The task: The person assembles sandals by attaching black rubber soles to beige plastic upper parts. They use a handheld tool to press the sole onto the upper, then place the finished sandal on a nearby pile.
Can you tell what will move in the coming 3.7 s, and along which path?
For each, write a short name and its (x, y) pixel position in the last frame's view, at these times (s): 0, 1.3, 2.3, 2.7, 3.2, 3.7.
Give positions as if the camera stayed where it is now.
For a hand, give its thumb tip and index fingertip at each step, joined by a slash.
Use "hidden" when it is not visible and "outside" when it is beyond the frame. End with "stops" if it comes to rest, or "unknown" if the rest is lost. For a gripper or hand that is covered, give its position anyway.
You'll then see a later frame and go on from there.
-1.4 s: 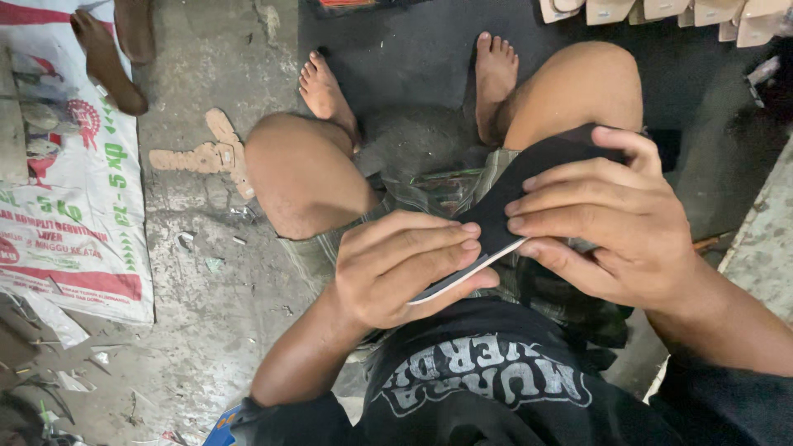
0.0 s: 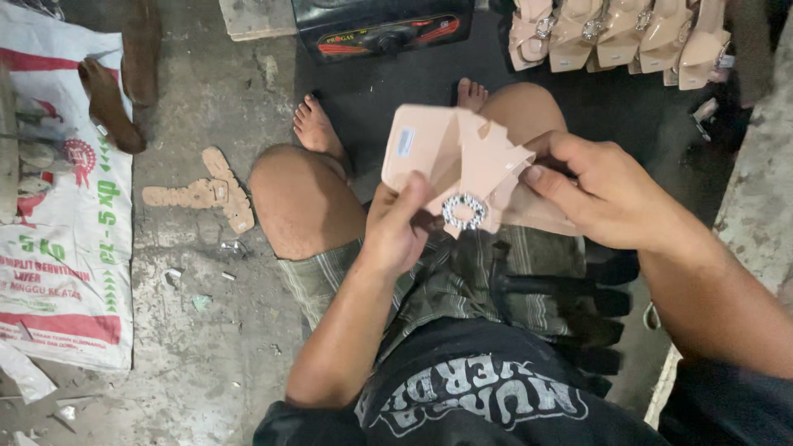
beige sandal with black sole: (477, 173) (429, 227) (419, 269) stops
black-handled hand tool: (545, 287) (545, 287) (518, 306) (513, 300) (506, 282) (506, 268)
left hand: (433, 185)/(443, 162) (434, 227)/(375, 130) (439, 321)/(413, 209) (441, 318)/(410, 206) (434, 301)/(414, 213) (431, 282)/(415, 210)
right hand: (529, 171)/(526, 162) (507, 308)/(487, 262) (483, 328)/(476, 313) (475, 323)/(467, 311) (470, 308)/(464, 295) (470, 291)/(465, 279)

